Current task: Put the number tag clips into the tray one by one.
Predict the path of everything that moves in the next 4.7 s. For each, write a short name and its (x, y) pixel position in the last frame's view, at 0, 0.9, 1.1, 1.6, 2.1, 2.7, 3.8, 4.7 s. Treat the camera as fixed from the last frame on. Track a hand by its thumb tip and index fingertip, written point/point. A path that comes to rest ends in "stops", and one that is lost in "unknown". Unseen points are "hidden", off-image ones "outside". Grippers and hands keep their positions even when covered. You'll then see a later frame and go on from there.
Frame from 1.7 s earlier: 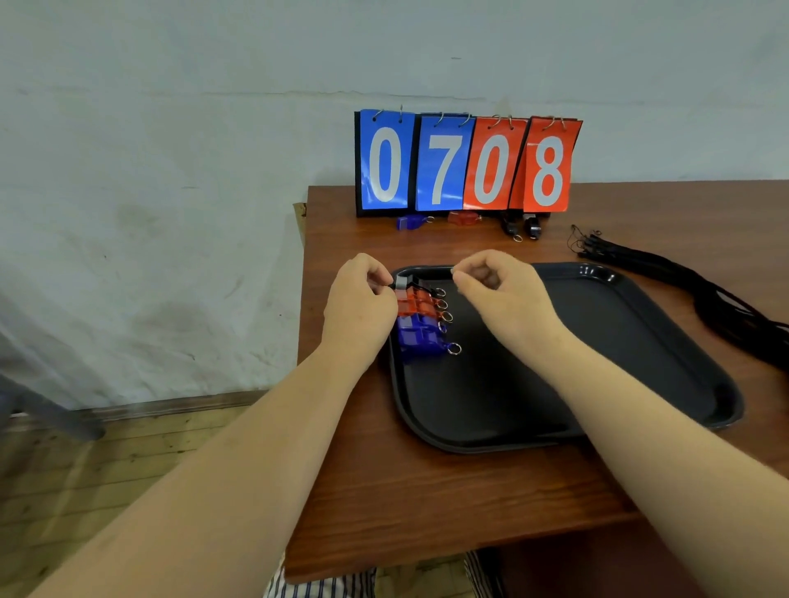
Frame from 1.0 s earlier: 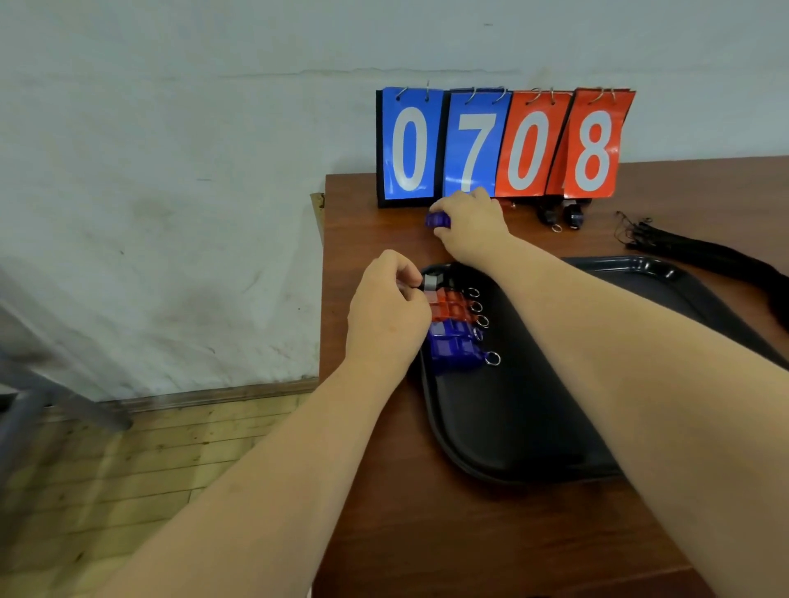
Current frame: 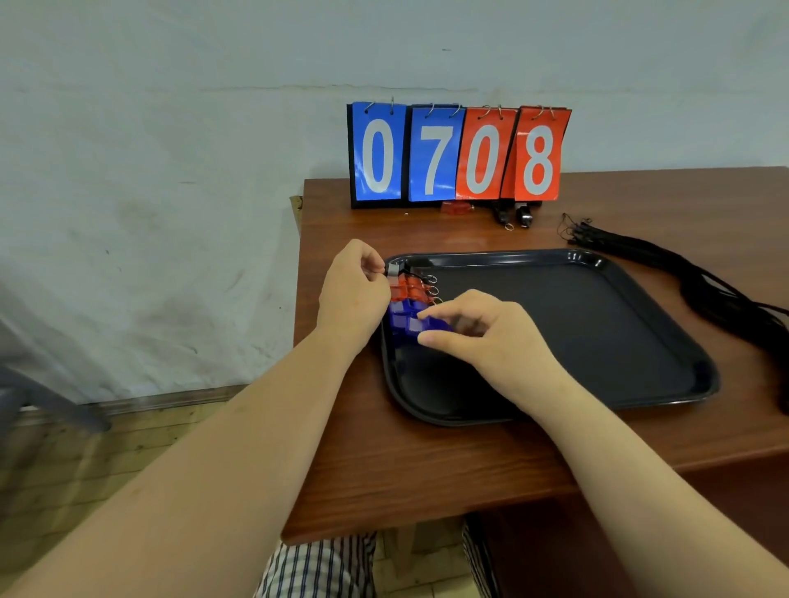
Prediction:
blue whistle-shaped clip: (428, 325) (408, 342) (407, 341) (409, 342) stops
right hand: (422, 335)/(420, 313) (418, 354)/(422, 333) (418, 353)/(425, 332) (412, 355)/(407, 325) (419, 350)/(406, 329) (421, 347)/(406, 328) (448, 230)/(455, 196) (437, 231)/(442, 218)

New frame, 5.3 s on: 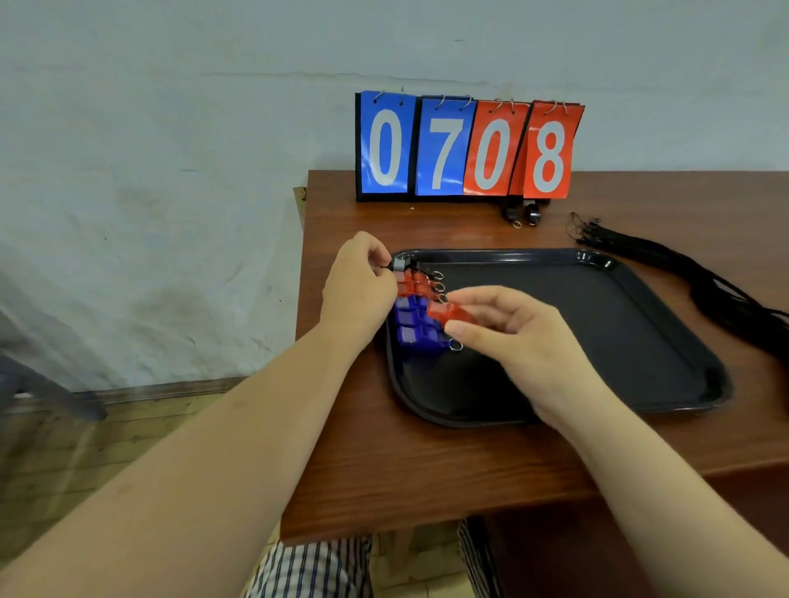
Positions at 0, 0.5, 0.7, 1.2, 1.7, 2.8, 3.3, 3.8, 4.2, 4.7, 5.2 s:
red whistle-shaped clip: (449, 314) (430, 367) (429, 366) (425, 359) (427, 358) (433, 344) stops
black whistle-shaped clip: (512, 212) (512, 212) (512, 212) (512, 212) (512, 212) (512, 212) (503, 215) (496, 218) (480, 255) (439, 357) (426, 371)
right hand: (447, 329)/(446, 297) (426, 382)/(416, 350) (424, 384)/(421, 352) (426, 372)/(431, 345) (424, 371)/(430, 347) (484, 276)/(480, 276) (499, 221)/(496, 203) (494, 223)/(489, 217) (484, 260)/(478, 251) (452, 376)/(443, 348) (437, 387)/(437, 361)

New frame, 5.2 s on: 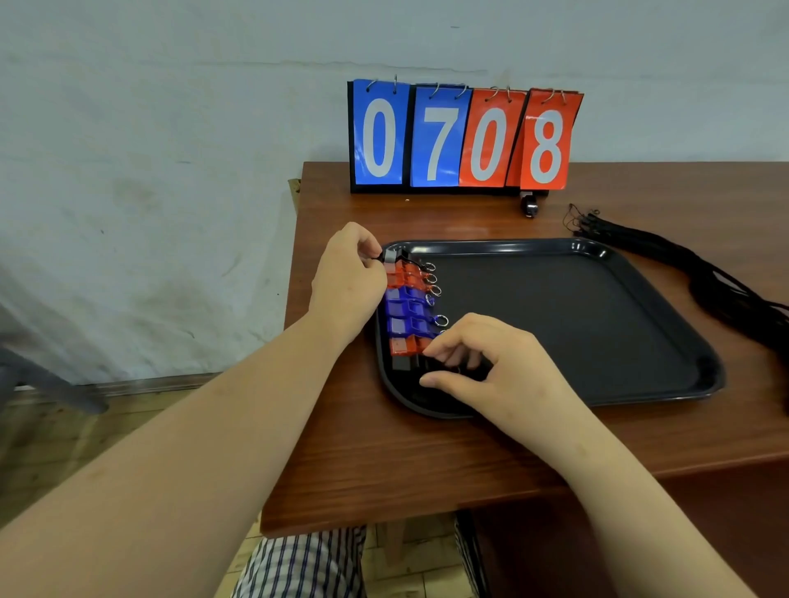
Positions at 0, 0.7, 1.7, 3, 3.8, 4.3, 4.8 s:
black whistle-shaped clip: (414, 364) (414, 354) (415, 346) stops
right hand: (424, 380)/(424, 353) (422, 368)/(426, 343) (426, 357)/(422, 332) (441, 263)/(427, 268) (451, 266)/(429, 273) (453, 269)/(432, 282) (454, 282)/(433, 299)

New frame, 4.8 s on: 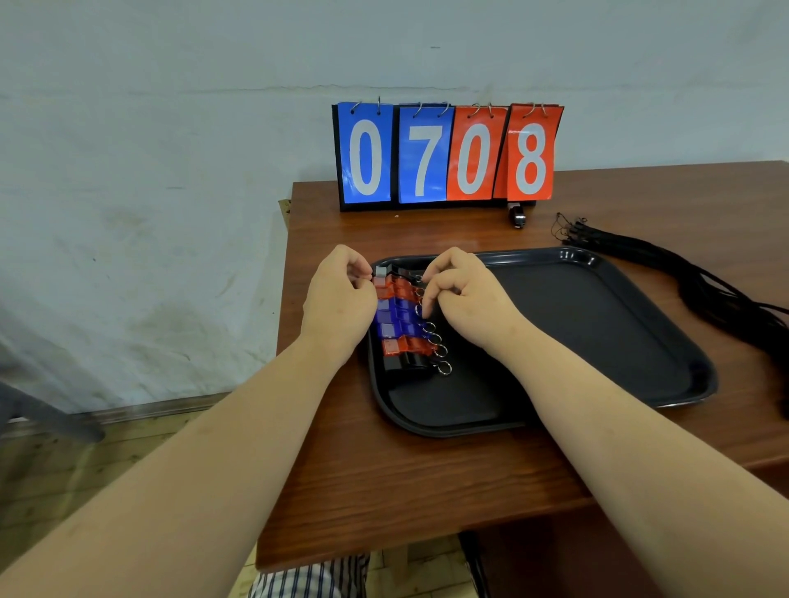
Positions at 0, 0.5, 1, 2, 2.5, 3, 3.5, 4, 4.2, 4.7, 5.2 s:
glossy black whistle-shaped clip: (517, 217) (517, 217) (495, 253) (429, 368) (421, 389) (422, 386) (414, 393) stops
left hand: (361, 275)/(369, 266) (357, 277)/(367, 265) (360, 275)/(368, 265) (359, 280)/(369, 268) (360, 277)/(366, 265) (359, 276)/(367, 265) (335, 294)/(332, 274) (370, 334)/(362, 327) (370, 334)/(360, 329) (354, 343)/(346, 325) (343, 336)/(336, 316)
right hand: (446, 297)/(424, 316) (472, 269)/(448, 277) (502, 228)/(498, 208) (441, 393)/(432, 356) (435, 405)/(428, 373) (436, 399)/(432, 367) (588, 325)/(580, 317) (660, 343)/(649, 326) (665, 342)/(652, 327) (673, 340)/(662, 325) (673, 335)/(666, 319)

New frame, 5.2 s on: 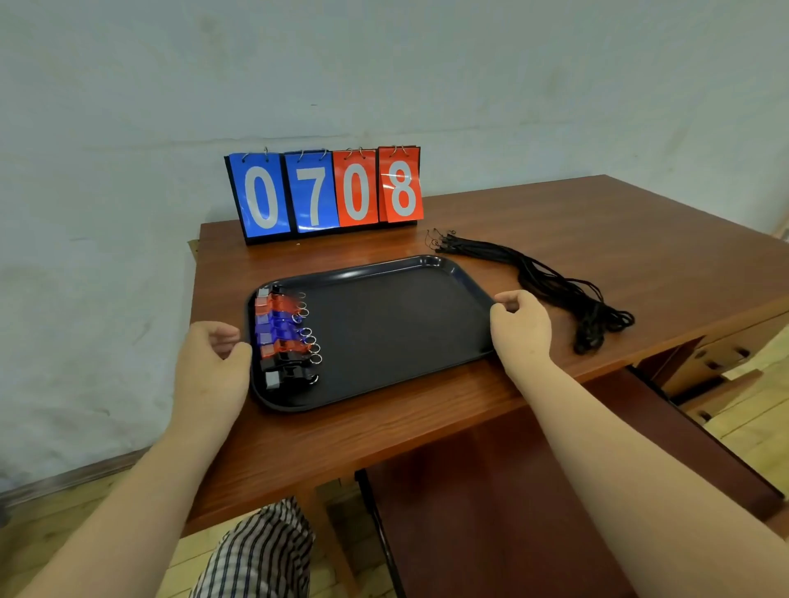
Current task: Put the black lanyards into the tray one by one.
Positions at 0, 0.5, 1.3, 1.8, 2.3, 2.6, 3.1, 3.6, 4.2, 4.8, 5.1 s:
black lanyard: hidden hidden (481, 244) (477, 225) (473, 212) (476, 193) (396, 230) (362, 265) (372, 273) stops
left hand: (242, 342)/(235, 327) (437, 238)/(439, 234) (471, 237)/(467, 239) (451, 192)/(447, 194) (460, 157)/(462, 162) (424, 154)/(424, 158) (316, 220)/(313, 226) (273, 272)/(269, 272) (305, 283)/(302, 280) (341, 267)/(336, 265) (432, 282)/(440, 264)
right hand: (501, 306)/(497, 296) (492, 262)/(489, 263) (498, 253)/(497, 257) (493, 247)/(490, 241) (460, 207)/(459, 190) (496, 204)/(493, 206) (479, 233)/(468, 220) (471, 235)/(464, 237) (476, 253)/(475, 250) (487, 242)/(473, 244) (495, 280)/(462, 266)

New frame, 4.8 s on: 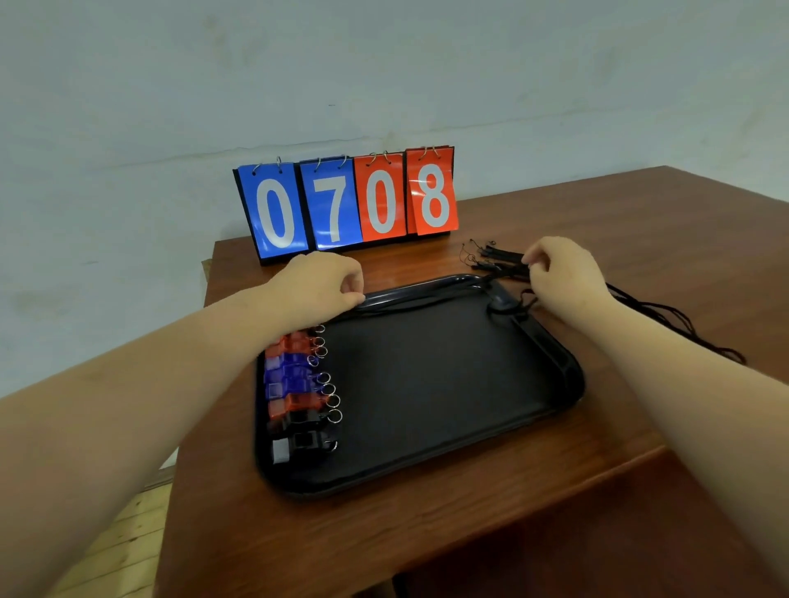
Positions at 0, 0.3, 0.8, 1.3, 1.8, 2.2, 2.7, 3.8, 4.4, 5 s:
black lanyard: (523, 302) (528, 300) (519, 306) (469, 288) (416, 284) (410, 296) (418, 302) (418, 310) (436, 308) (413, 320)
left hand: (365, 297)/(360, 294) (476, 313)/(485, 291) (511, 322)/(511, 310) (471, 288)/(469, 293) (362, 287)/(358, 288) (313, 308)/(315, 310) (312, 317)/(318, 320) (321, 317)/(333, 332) (367, 310)/(377, 324) (529, 297)/(538, 295)
right hand: (543, 260)/(524, 263) (553, 307)/(511, 289) (539, 294)/(518, 294) (472, 294)/(461, 279) (479, 281)/(470, 272) (520, 277)/(508, 274) (544, 285)/(532, 284) (528, 285)/(515, 286) (565, 284)/(545, 289) (586, 291)/(598, 281)

